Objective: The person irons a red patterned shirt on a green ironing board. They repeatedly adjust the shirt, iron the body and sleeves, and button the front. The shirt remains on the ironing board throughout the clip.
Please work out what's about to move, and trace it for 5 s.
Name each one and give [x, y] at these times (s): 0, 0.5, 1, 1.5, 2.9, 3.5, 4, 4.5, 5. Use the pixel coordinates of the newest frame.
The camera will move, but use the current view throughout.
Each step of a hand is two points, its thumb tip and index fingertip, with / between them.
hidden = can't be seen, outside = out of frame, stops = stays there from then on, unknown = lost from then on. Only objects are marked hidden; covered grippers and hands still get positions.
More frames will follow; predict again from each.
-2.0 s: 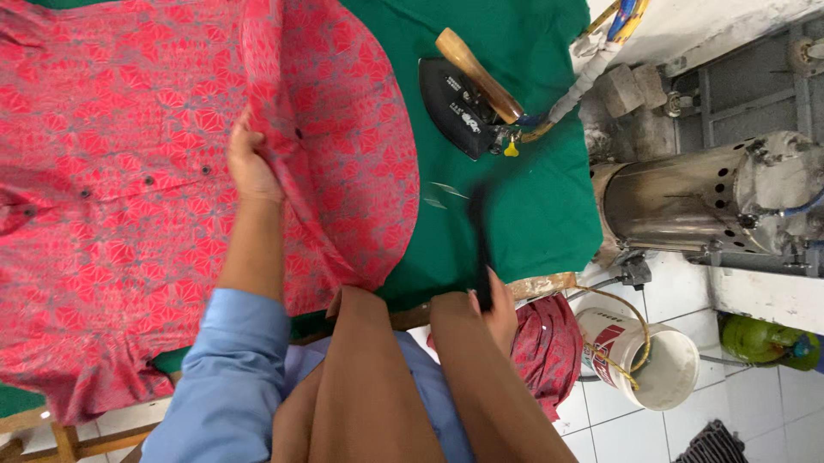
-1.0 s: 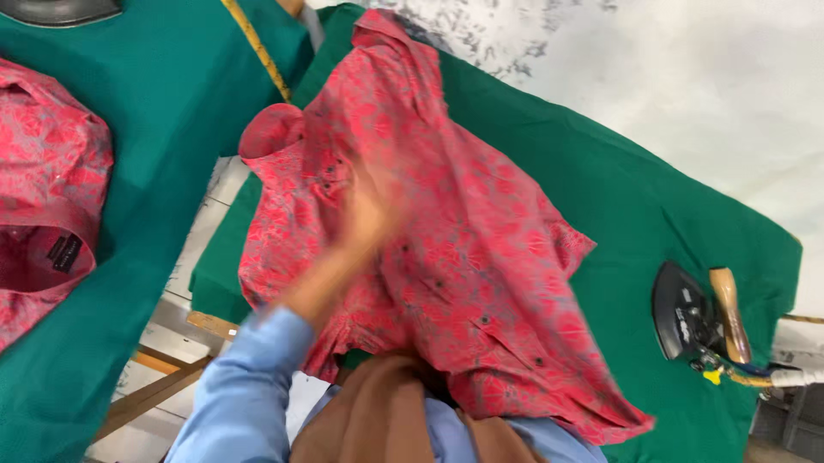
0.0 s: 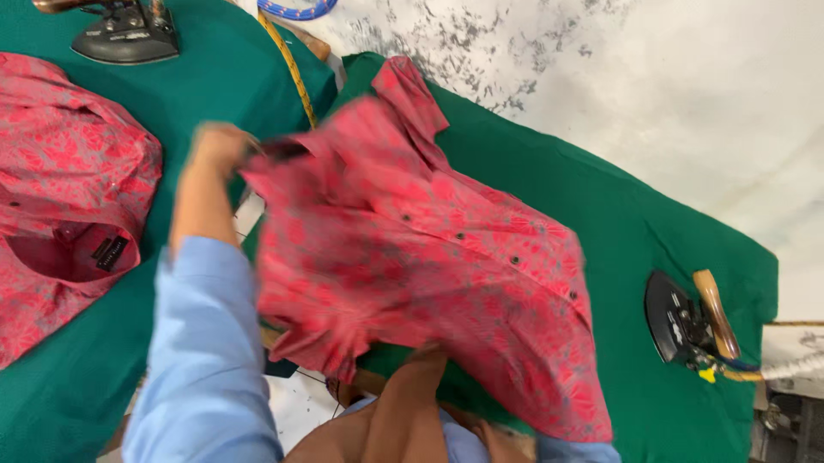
red patterned short-sleeved shirt: [418, 257] [448, 341] outside outside hidden hidden hidden hidden hidden
black clothes hanger: [277, 150] [295, 306] outside hidden hidden hidden hidden hidden hidden
left hand: [244, 128]/[244, 135] [372, 447]/[388, 408] outside outside [422, 324]/[412, 345] [406, 305]/[391, 329] outside/[466, 429] outside/[434, 449] [375, 451]/[405, 440]
right hand: [506, 321]/[496, 306] [555, 318]/[581, 277] [404, 368]/[385, 363] unknown

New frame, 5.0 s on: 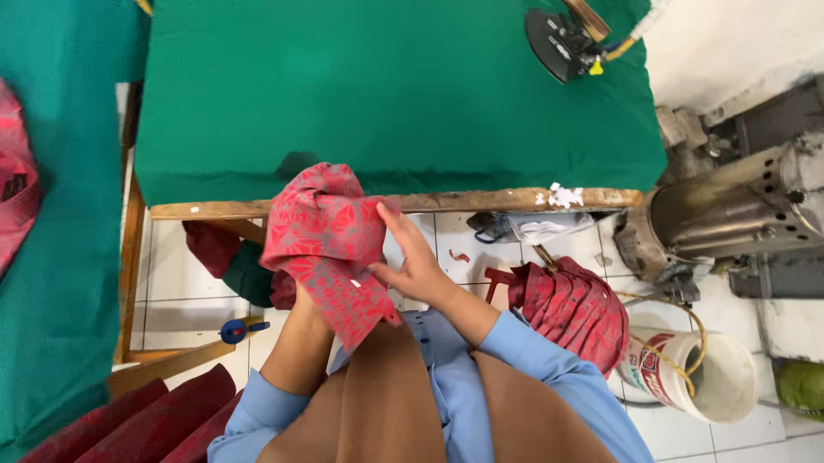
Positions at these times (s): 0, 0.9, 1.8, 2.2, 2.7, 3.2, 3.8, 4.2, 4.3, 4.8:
red patterned long-sleeved shirt: [328, 244] [430, 115] [412, 106] [394, 113] [423, 111] [379, 110] [383, 115] [365, 140] [364, 131] [365, 172]
small white sticker: hidden [475, 47] [408, 33] [410, 31] hidden hidden hidden hidden hidden hidden
small white sticker: hidden hidden hidden [294, 56] [338, 141] [351, 118] [374, 132] [560, 208] [555, 205] hidden
left hand: [316, 213]/[342, 198] [383, 53]/outside [403, 57]/[396, 47] [376, 68]/[373, 56] [340, 118]/[340, 123] [344, 128]/[342, 113] [356, 139]/[345, 120] [284, 135]/[274, 112] [275, 136]/[274, 114] [241, 154]/[289, 152]
right hand: [372, 264]/[382, 209] [554, 22]/[546, 32] [421, 39]/[419, 27] [415, 31]/[414, 30] outside [363, 116]/[364, 108] [385, 135]/[382, 133] [566, 206]/[568, 211] [555, 205]/[559, 208] [433, 184]/[427, 171]

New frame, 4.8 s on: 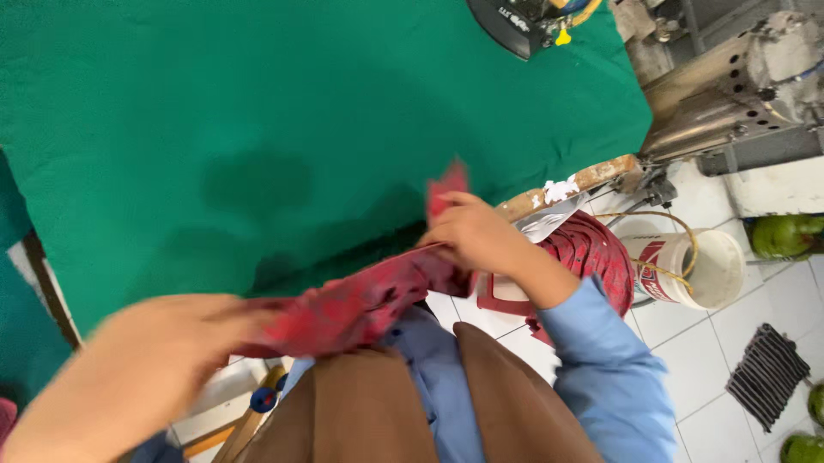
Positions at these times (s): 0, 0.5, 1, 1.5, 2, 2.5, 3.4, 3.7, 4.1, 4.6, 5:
red patterned long-sleeved shirt: [367, 296] [374, 209] [377, 201] [363, 183] [356, 199] [360, 190] [360, 206] [320, 164] [323, 198] [309, 181] [319, 184]
black steam iron with wooden handle: [518, 23] [518, 23] [518, 23] outside [323, 98] [303, 120] [502, 34] [502, 34] [502, 34] [502, 34] [504, 6]
left hand: [234, 360]/[284, 329] [196, 210]/[186, 148] [338, 186]/[306, 145] [303, 231]/[246, 242] [285, 234]/[276, 237] [326, 215]/[269, 221] [139, 280]/[134, 270] [267, 194]/[249, 154] [310, 239]/[305, 242] [314, 200]/[249, 152] [299, 210]/[246, 166]
right hand: [438, 269]/[426, 257] [534, 109]/[547, 109] [450, 122]/[457, 87] outside [366, 113]/[361, 103] [329, 103]/[315, 96] [558, 91]/[570, 86] [415, 135]/[399, 108] [429, 175]/[425, 176] [407, 70]/[392, 41] outside

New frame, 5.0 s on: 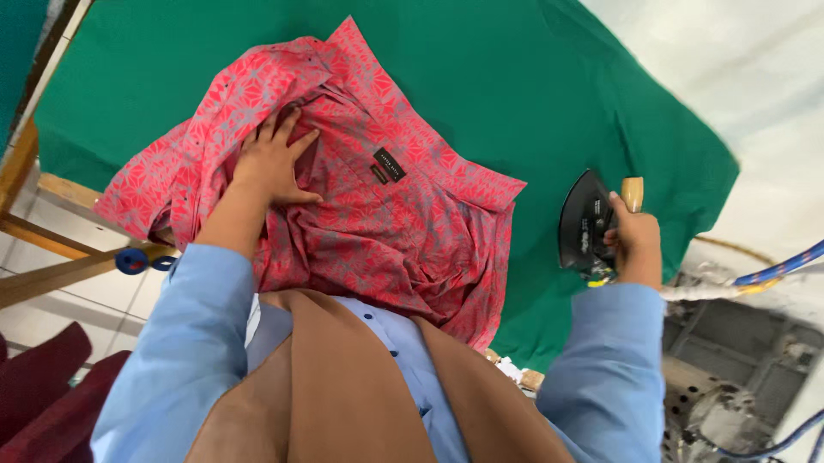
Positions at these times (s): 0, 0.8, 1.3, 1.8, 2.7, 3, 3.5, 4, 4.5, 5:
red patterned long-sleeved shirt: [348, 199] [323, 187] [323, 187] [323, 187] [332, 246] [366, 293] [387, 232] [354, 259] [355, 260] [343, 251]
black steam iron with wooden handle: [595, 226] [353, 125] [391, 213] [562, 232] [586, 257] stops
small white sticker: hidden hidden hidden hidden hidden hidden hidden [311, 241] [300, 240] [277, 229]
left hand: [312, 204]/[312, 134] [234, 196]/[207, 171] [186, 276]/[169, 268] [176, 360]/[169, 353] [360, 160]/[362, 106] [262, 222]/[266, 208] [231, 124]/[190, 124] [306, 291]/[306, 287] [295, 291]/[304, 284] [281, 281]/[280, 273]
right hand: [604, 205]/[614, 220] [364, 110]/[369, 96] [415, 222]/[415, 192] [579, 231]/[587, 225] [455, 322]/[464, 326] [517, 391]/[521, 384] [548, 307]/[545, 306] [326, 285]/[326, 286] [307, 294]/[303, 295] [291, 280]/[292, 273]

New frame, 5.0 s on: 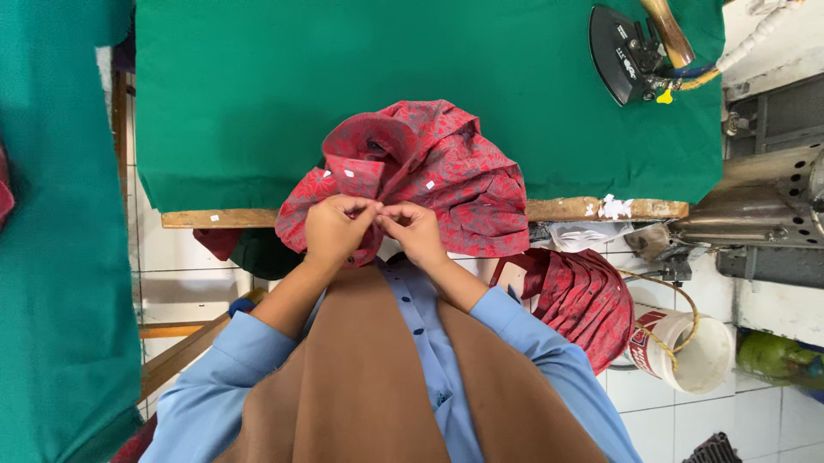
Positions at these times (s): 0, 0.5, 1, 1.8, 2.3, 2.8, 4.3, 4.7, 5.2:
red patterned long-sleeved shirt: [409, 177] [400, 171] [394, 189] [371, 194] [406, 63] [399, 74] [332, 135] stops
small white sticker: hidden hidden hidden hidden hidden [598, 169] hidden hidden [482, 158]
small white sticker: hidden hidden hidden hidden [690, 27] outside [448, 41] stops
small white sticker: [349, 172] hidden hidden hidden hidden hidden [374, 9] stops
small white sticker: hidden hidden hidden hidden [352, 14] outside [331, 52] stops
left hand: [377, 208]/[372, 205] [367, 183]/[365, 188] [336, 190]/[330, 183] [206, 196]/[187, 193] outside outside [438, 192]/[453, 174] [441, 193]/[453, 177] [451, 193]/[457, 180]
right hand: [381, 219]/[379, 214] [382, 196]/[396, 191] [448, 158]/[448, 158] [510, 148]/[510, 143] outside outside [485, 145]/[488, 143] [482, 150]/[486, 147] [485, 154]/[488, 155]

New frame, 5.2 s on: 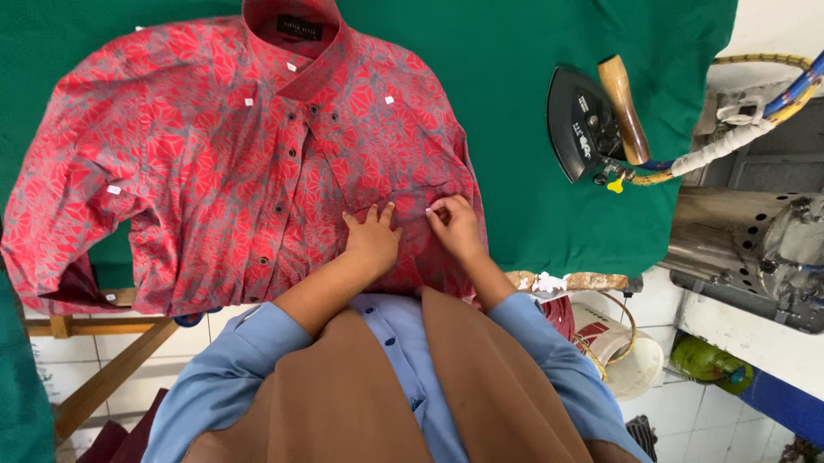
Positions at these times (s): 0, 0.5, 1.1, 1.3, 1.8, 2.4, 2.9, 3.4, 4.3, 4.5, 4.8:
red patterned long-sleeved shirt: [264, 174] [264, 174] [264, 174] [264, 174] [264, 174] [264, 174] [264, 174] [301, 178] [302, 171] stops
small white sticker: [429, 211] [427, 210] [441, 199] [447, 194] [373, 176] [371, 179] [309, 122] [269, 118] [245, 180] stops
small white sticker: [389, 99] [389, 99] [389, 99] [389, 99] [390, 98] [410, 81] hidden hidden hidden hidden hidden
small white sticker: [250, 102] [250, 102] [250, 102] [250, 102] [250, 102] [250, 102] [250, 102] [250, 102] [250, 102] [261, 122] hidden
left hand: [392, 245]/[403, 226] [395, 244]/[396, 230] [413, 238]/[418, 188] [418, 238]/[414, 182] [392, 148]/[357, 93] [394, 155]/[356, 92] [297, 81]/[293, 36] [284, 98]/[286, 90] [273, 170]/[258, 92] [270, 174]/[249, 85] [274, 174]/[251, 84]
right hand: [431, 208]/[435, 207] [433, 207]/[433, 202] [433, 201]/[433, 201] [447, 187]/[444, 189] [394, 122]/[394, 114] [406, 81]/[403, 86] [376, 170]/[374, 138] [298, 101]/[301, 89] [283, 141]/[282, 129] [274, 130]/[277, 123] [288, 115]/[289, 114]

